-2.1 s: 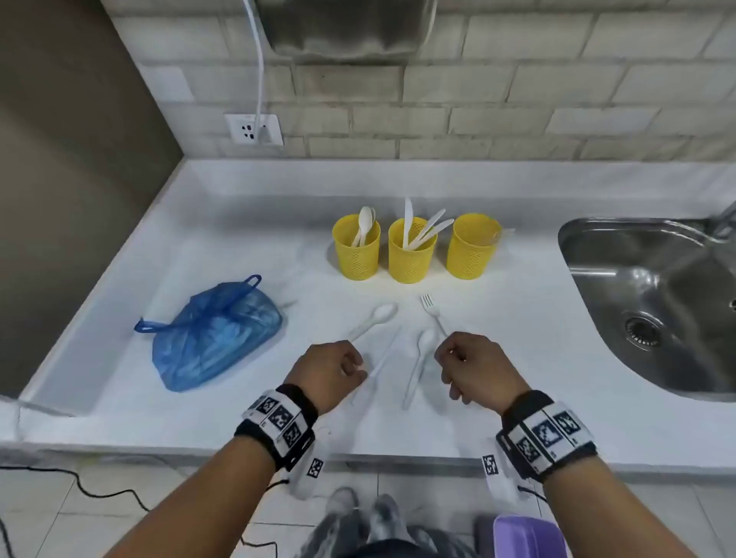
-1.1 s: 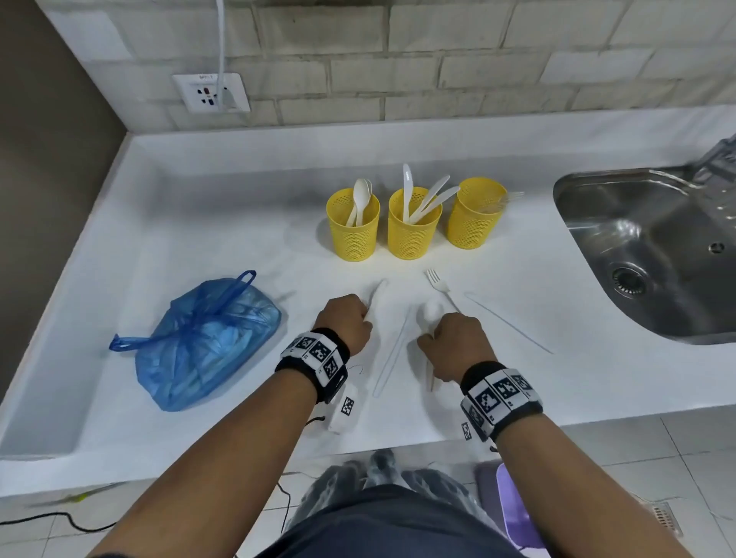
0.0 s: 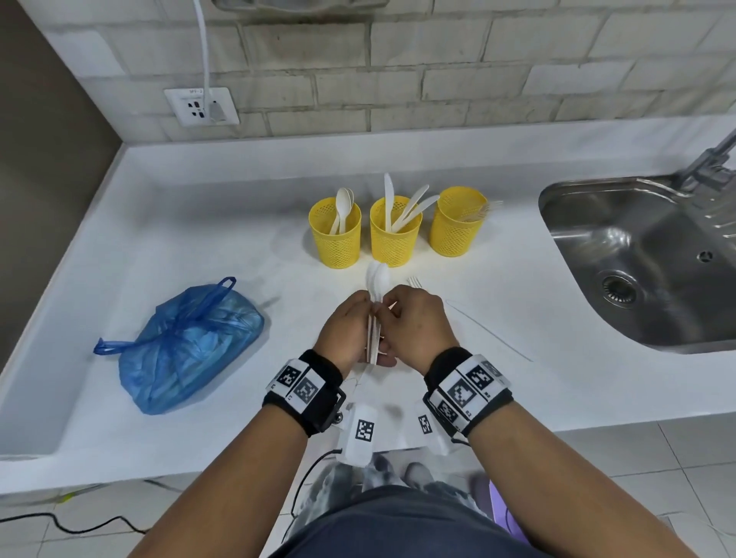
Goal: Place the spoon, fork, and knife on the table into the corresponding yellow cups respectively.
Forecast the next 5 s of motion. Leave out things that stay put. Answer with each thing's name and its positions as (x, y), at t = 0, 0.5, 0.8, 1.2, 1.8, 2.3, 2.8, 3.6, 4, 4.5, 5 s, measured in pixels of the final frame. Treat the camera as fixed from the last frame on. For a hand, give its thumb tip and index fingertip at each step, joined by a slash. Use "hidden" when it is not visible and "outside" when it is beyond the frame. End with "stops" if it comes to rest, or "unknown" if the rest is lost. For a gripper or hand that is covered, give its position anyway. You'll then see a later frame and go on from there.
white plastic spoon: (375, 297) (368, 306) (381, 314) (382, 308) (390, 290) (414, 274) (389, 268) (368, 258) (358, 251) (350, 245) (361, 235)
white plastic fork: (415, 284) (415, 284) (415, 284) (415, 284) (415, 284) (415, 284) (415, 284) (422, 294) (486, 175) (463, 179) (455, 198)
white plastic knife: (384, 340) (384, 340) (384, 340) (384, 340) (412, 322) (438, 307) (420, 295) (401, 277) (393, 267) (386, 260) (398, 251)
white plastic knife: (492, 334) (492, 334) (492, 334) (492, 334) (469, 312) (453, 302) hidden hidden hidden hidden hidden
left hand: (373, 308)/(378, 316) (379, 334)/(365, 338) (385, 354)/(369, 342) (382, 356)/(372, 339) (406, 326)/(394, 324) (428, 313)/(424, 305) (414, 310)/(401, 298) (397, 296)/(382, 285) (385, 290)/(375, 279) (381, 283)/(368, 271) (391, 276)/(373, 268)
right hand: (380, 302)/(383, 309) (454, 315)/(453, 315) (489, 327)/(491, 315) (494, 331)/(491, 321) (463, 319)/(463, 321) (444, 304)/(446, 294) (447, 293)/(445, 286) (437, 306)/(436, 305) (482, 186)/(483, 195) (464, 188)/(465, 196) (420, 226)/(421, 227)

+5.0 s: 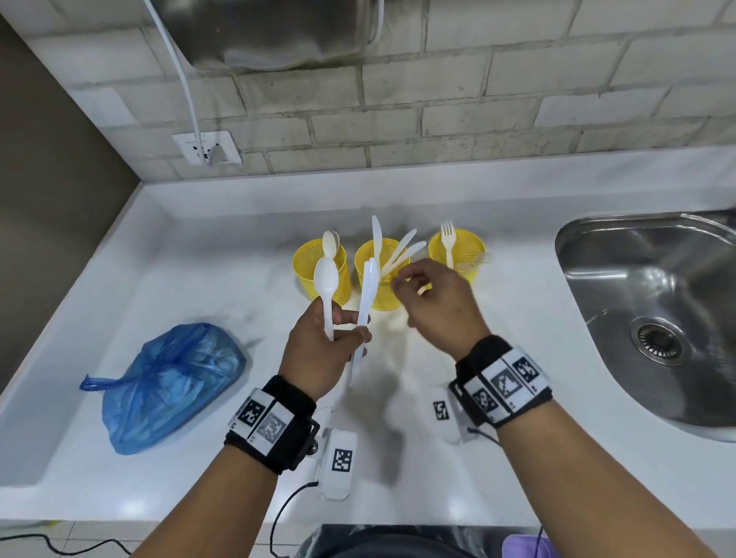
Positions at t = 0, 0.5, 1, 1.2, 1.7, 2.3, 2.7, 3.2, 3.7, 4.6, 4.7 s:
white plastic spoon: (327, 290) (323, 290) (307, 294) (306, 281) (284, 212) (291, 257) hidden hidden hidden hidden hidden
white plastic knife: (365, 308) (364, 300) (389, 228) (384, 237) (380, 230) (380, 230) (380, 230) (380, 230) (380, 230) hidden hidden
left hand: (362, 331)/(344, 322) (358, 330)/(334, 326) (305, 300)/(321, 323) (304, 288)/(326, 304) (291, 216)/(291, 216) (305, 268)/(290, 240) (313, 286)/(307, 255) (319, 282)/(325, 273) (327, 278)/(333, 269) (173, 456)/(99, 436) (170, 448)/(93, 428)
right hand: (394, 280)/(398, 279) (359, 302)/(370, 312) (388, 215)/(395, 225) (381, 238)/(387, 236) (338, 274)/(330, 263) (365, 276)/(364, 265) (380, 289)/(376, 284) (377, 289)/(376, 287) (388, 277)/(384, 275) (240, 409)/(253, 347) (210, 410)/(223, 342)

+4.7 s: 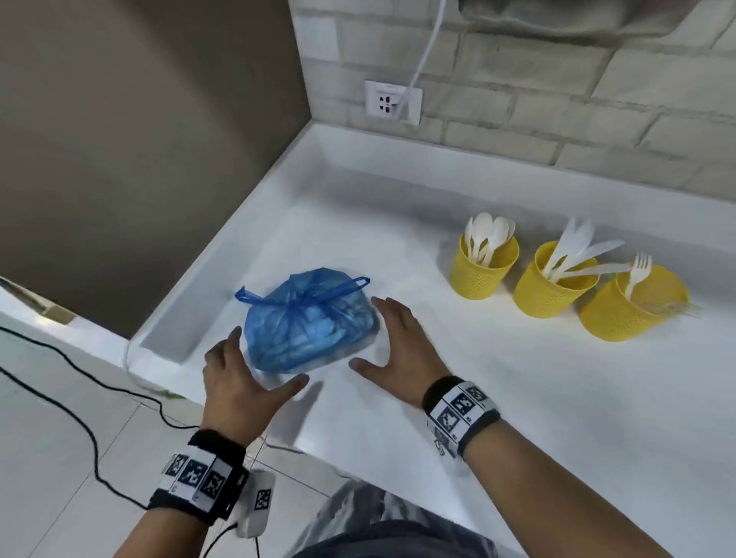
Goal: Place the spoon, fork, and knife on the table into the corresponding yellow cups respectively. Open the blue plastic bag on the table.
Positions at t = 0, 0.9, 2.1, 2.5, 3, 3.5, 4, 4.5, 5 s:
blue plastic bag: (308, 320) (399, 350) (567, 423) (568, 423) (577, 426) (583, 432) (596, 426) (652, 461) (619, 457)
left hand: (308, 382)/(243, 336) (394, 400)/(369, 327) (535, 387)/(522, 365) (525, 378)/(532, 382) (535, 381)/(512, 365) (514, 364)/(510, 366) (483, 318)/(466, 331) (584, 421)/(594, 397) (548, 385)/(520, 392)
right hand: (351, 361)/(372, 300) (404, 377)/(425, 324) (589, 390)/(572, 371) (577, 392)/(569, 398) (624, 396)/(604, 377) (638, 407)/(626, 397) (675, 397)/(685, 408) outside/(733, 417) (651, 424)/(705, 440)

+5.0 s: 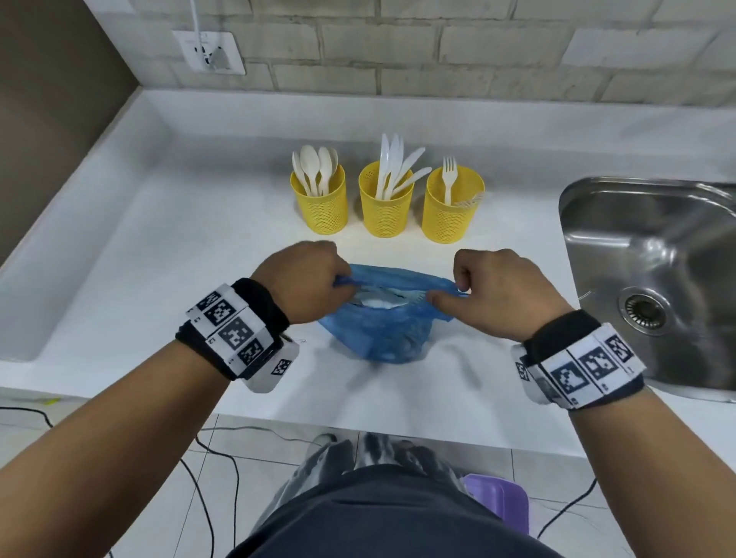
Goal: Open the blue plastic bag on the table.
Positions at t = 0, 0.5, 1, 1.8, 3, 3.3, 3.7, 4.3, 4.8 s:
blue plastic bag: (385, 316) (373, 308) (379, 306) (361, 304) (360, 304) (361, 306) (365, 308) (364, 302) (354, 308)
bunch of mixed white plastic cutlery: (382, 299) (379, 287) (380, 286) hidden (362, 293) (362, 296) (367, 289) (365, 288) (358, 296)
left hand: (354, 281)/(325, 292) (306, 244)/(306, 245) (299, 251)/(298, 247) (291, 228)/(300, 233) (299, 245)/(310, 257) (296, 270)/(306, 280) (302, 263)/(303, 278) (298, 285)/(302, 296) (274, 308)/(279, 288)
right hand: (432, 290)/(470, 291) (461, 248)/(455, 251) (462, 260)/(466, 264) (406, 327)/(423, 311) (405, 281)/(422, 267) (422, 272)/(419, 286) (427, 258)/(431, 264) (428, 270)/(439, 297) (430, 294)/(414, 284)

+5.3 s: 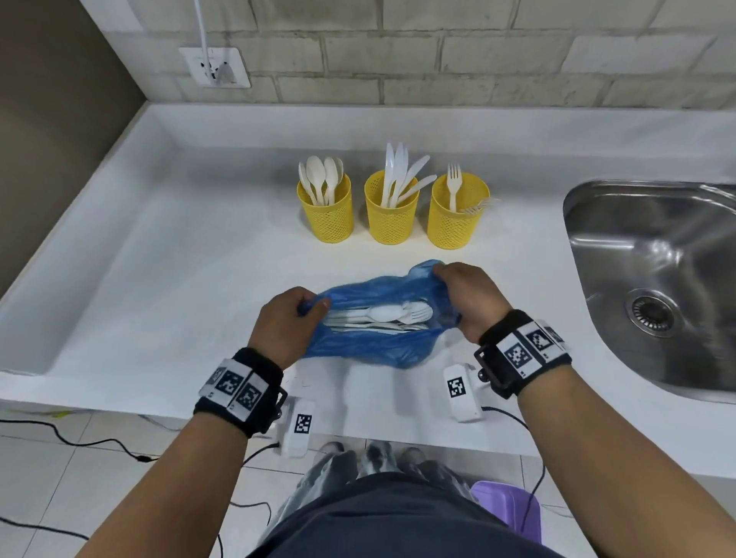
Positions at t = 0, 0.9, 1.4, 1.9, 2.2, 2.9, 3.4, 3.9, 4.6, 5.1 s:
blue plastic bag: (377, 318) (385, 327) (372, 335) (377, 331) stops
left hand: (327, 296)/(320, 308) (348, 306)/(337, 305) (355, 311)/(328, 279) (330, 270)/(341, 277) (340, 274)/(337, 298) (347, 370)/(354, 355) (333, 380)/(341, 362) (330, 339)/(322, 349) (322, 313)/(309, 279) (328, 263)/(340, 273)
right hand: (436, 269)/(432, 280) (420, 349)/(436, 377) (420, 289)/(439, 288) (426, 268)/(422, 276) (428, 260)/(432, 277) (401, 327)/(414, 335) (436, 357)/(424, 339) (425, 344)/(422, 337) (456, 308)/(462, 278) (419, 249)/(432, 274)

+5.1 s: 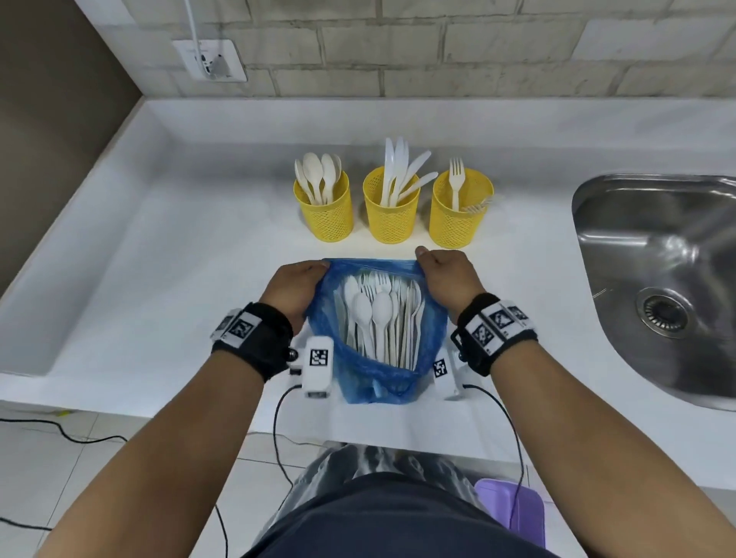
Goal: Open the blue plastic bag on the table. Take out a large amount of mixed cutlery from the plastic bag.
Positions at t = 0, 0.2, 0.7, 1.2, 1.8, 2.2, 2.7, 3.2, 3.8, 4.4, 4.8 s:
left hand: (325, 264)/(338, 274) (333, 280)/(344, 280) (332, 267)/(334, 274) (336, 303)/(306, 310) (332, 365)/(336, 346) (340, 351)/(324, 354) (310, 336)/(293, 307) (348, 347)/(330, 339) (375, 337)/(340, 323) (371, 326)/(346, 315) (368, 329)/(340, 311)
right hand: (420, 250)/(432, 277) (422, 260)/(419, 277) (411, 274)/(415, 286) (426, 284)/(450, 306) (412, 366)/(414, 351) (415, 352)/(421, 366) (455, 338)/(453, 328) (406, 350)/(412, 364) (388, 331)/(409, 342) (392, 320)/(404, 319) (391, 311)/(414, 297)

